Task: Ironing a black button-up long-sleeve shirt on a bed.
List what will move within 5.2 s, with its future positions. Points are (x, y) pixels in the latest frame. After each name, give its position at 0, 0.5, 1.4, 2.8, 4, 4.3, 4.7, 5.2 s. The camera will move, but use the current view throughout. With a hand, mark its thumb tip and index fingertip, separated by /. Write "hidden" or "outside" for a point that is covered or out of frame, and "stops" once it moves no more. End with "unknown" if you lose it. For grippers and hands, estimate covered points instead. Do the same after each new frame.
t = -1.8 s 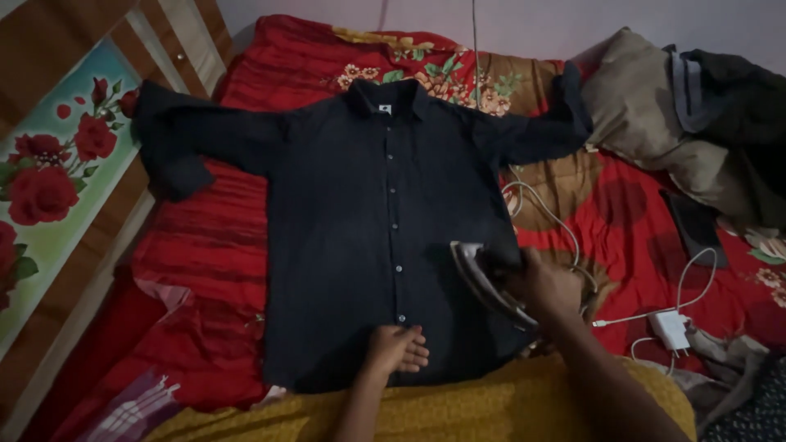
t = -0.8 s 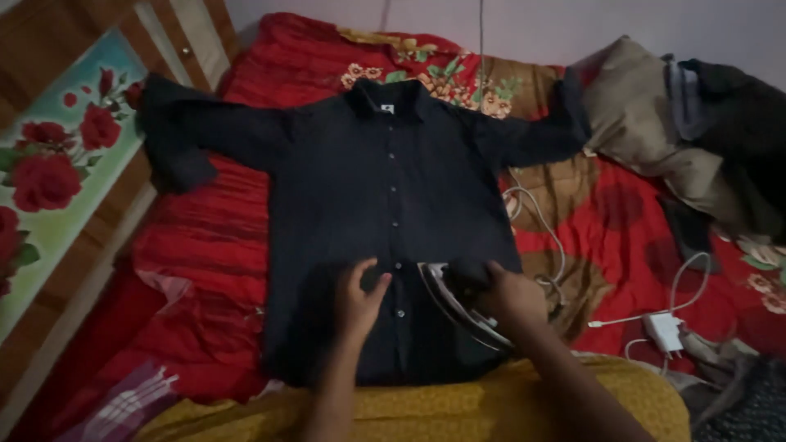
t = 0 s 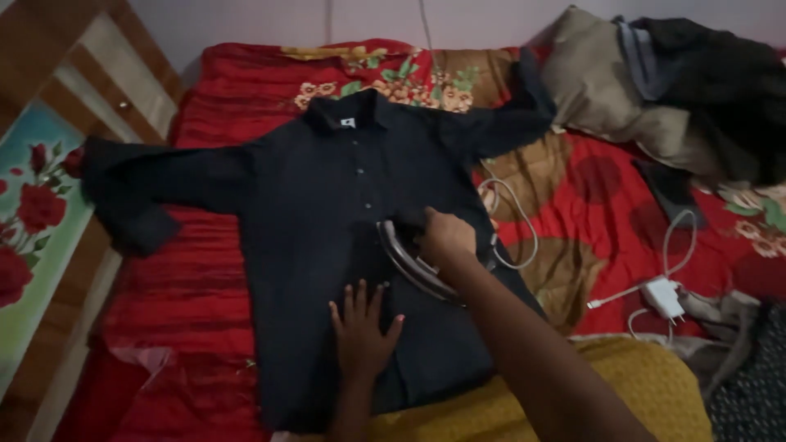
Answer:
electric clothes iron: (420, 255) (458, 299) (457, 273) (463, 309) (476, 291) (467, 289) (406, 266) (429, 267)
left hand: (401, 315)/(377, 286) (382, 306)/(361, 287) (371, 312)/(358, 291) (358, 320)/(345, 302) (320, 308)/(300, 289) (395, 305)/(357, 278) (401, 309)/(343, 280) (374, 289)/(338, 272)
right hand: (421, 241)/(427, 220) (467, 287)/(462, 266) (459, 252)/(471, 239) (475, 302)/(468, 277) (474, 278)/(487, 251) (474, 280)/(483, 249) (413, 255)/(411, 227) (427, 252)/(438, 231)

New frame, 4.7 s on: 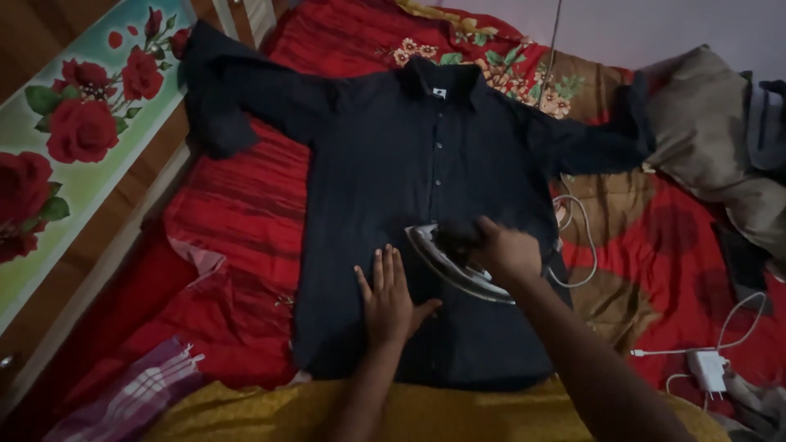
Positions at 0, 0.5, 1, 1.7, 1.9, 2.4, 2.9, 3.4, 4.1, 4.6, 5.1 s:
electric clothes iron: (461, 259) (486, 269) (472, 245) (496, 320) (506, 315) (515, 287) (494, 199) (492, 164) (490, 284) (518, 288) (518, 295)
left hand: (440, 301)/(392, 251) (419, 271)/(388, 241) (403, 229)/(405, 197) (357, 244)/(339, 215) (364, 264)/(347, 236) (368, 263)/(354, 236) (372, 259)/(360, 236) (371, 261)/(361, 235) (365, 285)/(356, 254) (325, 283)/(308, 255) (313, 275)/(300, 271)
right hand: (473, 252)/(479, 222) (491, 254)/(507, 236) (477, 230)/(496, 215) (490, 298)/(510, 303) (519, 295)/(519, 290) (520, 247)/(514, 269) (501, 148)/(497, 170) (509, 114)/(502, 136) (507, 227)/(502, 248) (524, 271)/(539, 259) (529, 293)/(537, 277)

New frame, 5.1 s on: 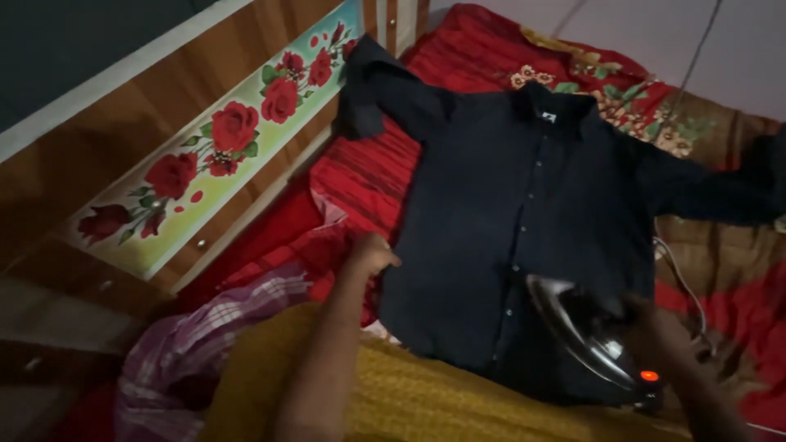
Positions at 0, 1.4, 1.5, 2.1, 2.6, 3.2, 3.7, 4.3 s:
electric clothes iron: (589, 329) (463, 262) (467, 263) (454, 266) (456, 222) (456, 219) (468, 254) (452, 284)
black button-up long-sleeve shirt: (522, 233) (529, 230) (530, 223) (526, 234) (527, 227) (523, 225) (531, 220) (526, 226)
left hand: (397, 263)/(387, 258) (401, 274)/(392, 271) (401, 277)/(393, 274) (388, 288)/(381, 285) (384, 291)/(377, 288) (387, 296)/(377, 298) (394, 291)/(382, 288) (390, 300)/(382, 295)
right hand: (602, 329)/(615, 317) (466, 258)/(479, 232) (470, 261)/(478, 230) (469, 266)/(468, 237) (454, 210)/(471, 183) (460, 207)/(465, 180) (472, 239)/(466, 227) (461, 266)/(455, 244)

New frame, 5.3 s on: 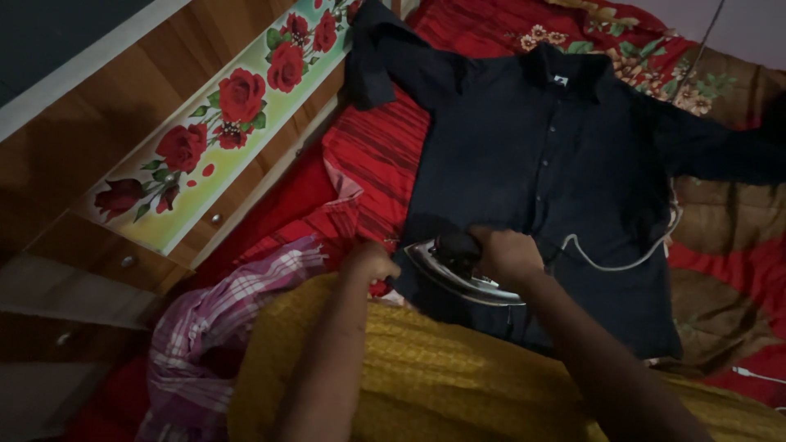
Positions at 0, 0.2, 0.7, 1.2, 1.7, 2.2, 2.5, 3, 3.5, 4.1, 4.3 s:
electric clothes iron: (464, 269) (465, 278) (471, 253) (576, 252) outside outside outside outside outside stops
black button-up long-sleeve shirt: (538, 200) (538, 201) (542, 199) (552, 189) (555, 202) stops
left hand: (395, 277)/(384, 267) (393, 278)/(387, 271) (390, 279)/(380, 269) (400, 264)/(394, 254) (508, 251)/(499, 215) (507, 245)/(498, 218) (511, 245)/(501, 217) (512, 246)/(502, 219) (469, 230)/(460, 208) (444, 194)/(423, 174) (459, 202)/(459, 178)
right hand: (479, 266)/(471, 239) (475, 274)/(469, 246) (487, 241)/(496, 210) (600, 234)/(612, 208) outside outside outside outside outside (496, 201)/(510, 191) (461, 160)/(481, 157)

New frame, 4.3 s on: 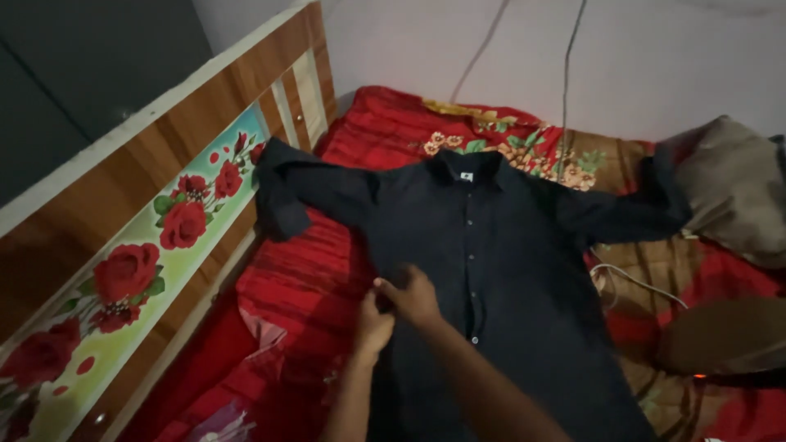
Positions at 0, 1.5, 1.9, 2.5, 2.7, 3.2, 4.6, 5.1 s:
black button-up long-sleeve shirt: (473, 295) hidden (421, 267) (452, 316) (455, 322) (448, 313) (459, 281) (457, 302)

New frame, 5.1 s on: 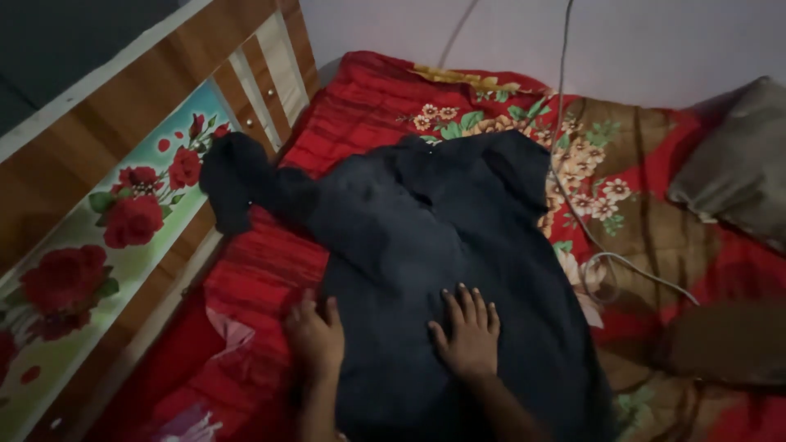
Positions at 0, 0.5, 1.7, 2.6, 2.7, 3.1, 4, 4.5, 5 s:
black button-up long-sleeve shirt: (448, 282) (438, 288) (418, 282) (412, 259) (416, 260) (435, 284) (435, 284) (435, 284) (443, 278)
left hand: (332, 298)/(309, 291) (313, 316)/(302, 320) (361, 252)/(364, 237) (323, 165)/(322, 167) (331, 165)/(330, 160) (399, 218)/(391, 193) (366, 336)/(361, 301) (364, 362)/(335, 337) outside
right hand: (432, 324)/(448, 290) (580, 347)/(580, 333) (437, 238)/(469, 229) (481, 155)/(484, 154) (478, 156)/(480, 150) (399, 224)/(400, 194) (491, 337)/(520, 303) (514, 364)/(544, 338) outside/(433, 435)

